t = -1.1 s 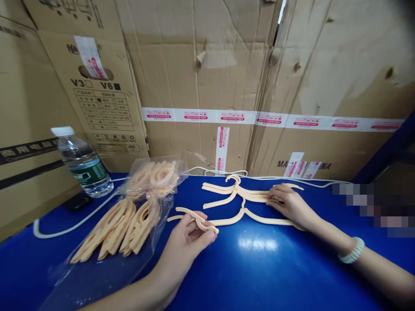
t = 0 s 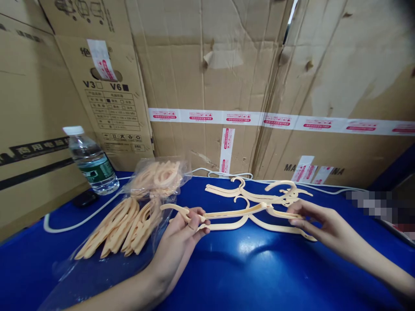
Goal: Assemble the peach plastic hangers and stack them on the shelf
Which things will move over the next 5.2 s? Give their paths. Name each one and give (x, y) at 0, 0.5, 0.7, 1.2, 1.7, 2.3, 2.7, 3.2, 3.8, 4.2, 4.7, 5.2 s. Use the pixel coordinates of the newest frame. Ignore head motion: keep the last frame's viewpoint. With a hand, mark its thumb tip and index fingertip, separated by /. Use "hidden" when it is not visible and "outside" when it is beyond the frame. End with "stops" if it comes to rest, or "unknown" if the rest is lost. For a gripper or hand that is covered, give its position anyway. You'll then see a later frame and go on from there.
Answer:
peach plastic folding hanger: (265, 206) (271, 211) (271, 211) (275, 214) (274, 221) (272, 217) (271, 225) (273, 236) (262, 220) (266, 216) stops
small curved peach hanger end piece: (184, 213) (186, 215) (186, 215) (187, 215) (188, 215) (188, 217) (188, 217) (184, 216) (189, 206) (191, 207) (195, 208) (195, 209)
left hand: (203, 211)/(200, 218) (204, 214)/(197, 223) (205, 217)/(197, 225) (204, 217)/(201, 225) (209, 219)/(203, 228) (211, 220)/(206, 230) (209, 220)/(205, 231) (211, 226)/(195, 232) (209, 214)/(205, 216) (208, 215)/(204, 219) (212, 217)/(208, 222) (211, 218)/(208, 225)
right hand: (290, 219)/(292, 222) (294, 218)/(295, 220) (295, 217)/(295, 217) (298, 218)/(301, 217) (298, 220)/(297, 219) (298, 220)/(296, 217) (299, 220)/(298, 218) (297, 226)/(298, 227) (293, 223)/(297, 228) (294, 221)/(300, 226) (295, 221)/(297, 223) (293, 222)/(294, 223)

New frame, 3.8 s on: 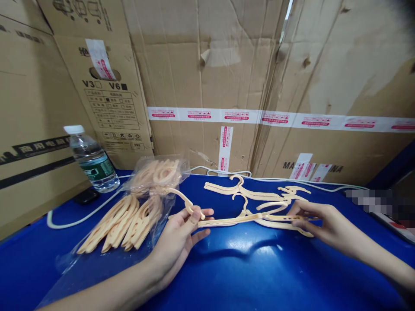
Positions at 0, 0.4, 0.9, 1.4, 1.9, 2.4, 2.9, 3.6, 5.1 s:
peach plastic folding hanger: (258, 217) (262, 213) (264, 214) (263, 215) (258, 217) (249, 199) (255, 198) (248, 218) (248, 214)
small curved peach hanger end piece: (187, 203) (189, 204) (193, 205) (192, 206) (186, 206) (174, 211) (192, 225) (182, 227) (188, 220)
left hand: (206, 211)/(202, 213) (205, 211)/(202, 215) (209, 214)/(205, 218) (208, 214)/(204, 221) (206, 220)/(197, 224) (198, 212)/(186, 215) (223, 288)/(247, 273) (223, 274)/(227, 234) (209, 259)/(214, 269)
right hand: (289, 220)/(293, 225) (290, 218)/(296, 223) (291, 218)/(293, 220) (289, 218)/(290, 219) (286, 220)/(289, 225) (282, 227)/(284, 230) (295, 220)/(302, 226) (292, 235)/(288, 230) (268, 253)/(281, 259)

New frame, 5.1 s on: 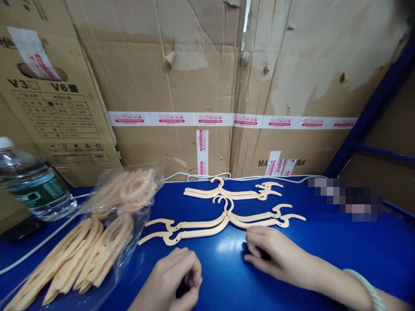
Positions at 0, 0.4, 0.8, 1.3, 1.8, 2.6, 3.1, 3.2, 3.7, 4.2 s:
small curved peach hanger end piece: hidden hidden hidden hidden (259, 183) (255, 201) (193, 248) (193, 248) (175, 233) (172, 229)
left hand: (190, 277)/(194, 288) (201, 269)/(193, 280) (191, 261)/(209, 255) (195, 266)/(212, 251) (197, 273)/(214, 255) (211, 271)/(215, 250) (214, 264)/(211, 266) (216, 268)/(209, 266) (199, 248)/(196, 245) (194, 242)/(189, 237)
right hand: (248, 255)/(261, 259) (245, 255)/(252, 260) (245, 250)/(242, 259) (264, 184)/(261, 186) (253, 185)/(253, 180) (252, 201)/(251, 203) (214, 285)/(211, 276) (211, 285)/(215, 276) (241, 200)/(236, 200) (239, 196)/(241, 195)

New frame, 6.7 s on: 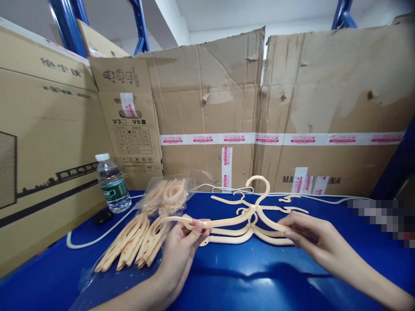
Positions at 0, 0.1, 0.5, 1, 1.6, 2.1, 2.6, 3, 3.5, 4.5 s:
peach plastic folding hanger: (255, 209) (256, 203) (255, 234) (253, 239) stops
peach plastic folding hanger: (242, 200) (242, 200) (242, 200) (242, 200) (242, 200) (242, 200) (245, 202) (259, 198) (273, 218) (267, 239)
small curved peach hanger end piece: (184, 222) (193, 219) (196, 246) (193, 243) stops
small curved peach hanger end piece: (287, 199) (287, 199) (287, 199) (287, 199) (283, 190) (225, 252) (202, 228) (193, 217) (199, 221) (192, 223)
left hand: (207, 220)/(199, 225) (214, 229)/(211, 223) outside/(250, 276) (238, 310)/(251, 284) (238, 302)/(253, 287) (240, 257)/(237, 270) (220, 231)/(213, 239) (212, 223)/(207, 222) (212, 222)/(213, 232) (210, 225)/(205, 233)
right hand: (283, 230)/(278, 231) (285, 224)/(282, 224) (294, 247)/(296, 250) (295, 204)/(289, 206) (275, 192)/(275, 192) (237, 275)/(243, 277) (263, 209)/(263, 211) (282, 213)/(278, 209) (293, 227)/(286, 227) (301, 239)/(287, 236)

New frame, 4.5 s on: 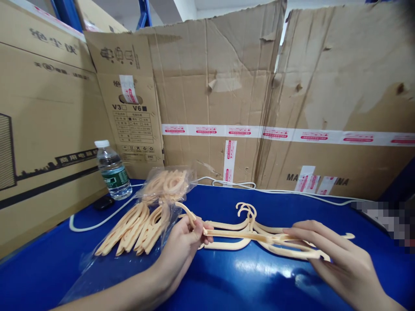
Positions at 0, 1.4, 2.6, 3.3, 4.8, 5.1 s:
peach plastic folding hanger: (252, 230) (252, 230) (250, 204) (244, 203) stops
peach plastic folding hanger: (252, 238) (252, 238) (251, 210) (244, 207) stops
peach plastic folding hanger: (267, 238) (269, 248) (254, 213) (251, 211) (246, 212) (243, 212)
peach plastic folding hanger: (249, 222) (249, 222) (247, 200) (242, 198) stops
small curved peach hanger end piece: (193, 230) (193, 230) (199, 216) (198, 211) stops
small curved peach hanger end piece: (191, 235) (191, 235) (199, 220) (198, 213) stops
small curved peach hanger end piece: (191, 217) (202, 264) (203, 225) (201, 218) (212, 228) (209, 226)
left hand: (209, 220)/(204, 227) outside/(240, 262) (232, 254)/(233, 268) (223, 255)/(226, 252) (224, 236)/(223, 225) (221, 230)/(218, 223)
right hand: (303, 242)/(289, 237) (301, 271)/(286, 255) (280, 211)/(284, 221) (288, 225)/(278, 222) (290, 235)/(275, 231) (313, 229)/(292, 222)

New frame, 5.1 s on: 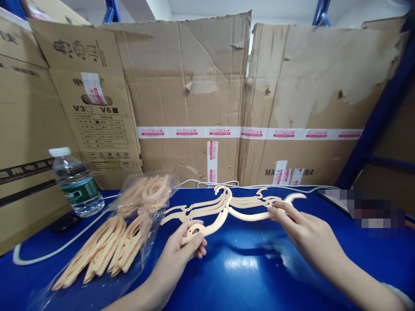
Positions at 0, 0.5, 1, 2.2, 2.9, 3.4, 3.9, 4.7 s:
peach plastic folding hanger: (228, 206) (228, 206) (228, 206) (228, 206) (228, 206) (228, 206) (237, 208) (232, 214)
peach plastic folding hanger: (227, 210) (234, 221) (230, 263) (234, 262) (231, 260) stops
small curved peach hanger end piece: (182, 218) (182, 218) (182, 218) (182, 218) (182, 218) (182, 218) (188, 221) (200, 220)
small curved peach hanger end piece: (194, 230) (194, 225) (218, 238) (227, 237) stops
left hand: (206, 231)/(203, 225) (203, 227)/(199, 216) (218, 242)/(213, 230) (219, 251)/(227, 242) (216, 255)/(228, 241) (214, 249)/(217, 245) (209, 242)/(208, 234) (204, 233)/(206, 211)
right hand: (288, 217)/(271, 213) (272, 212)/(266, 200) (244, 257)/(248, 248) (237, 247)/(243, 247) (240, 243)/(231, 241) (264, 217)/(254, 202) (270, 218)/(271, 221) (273, 231)/(260, 224)

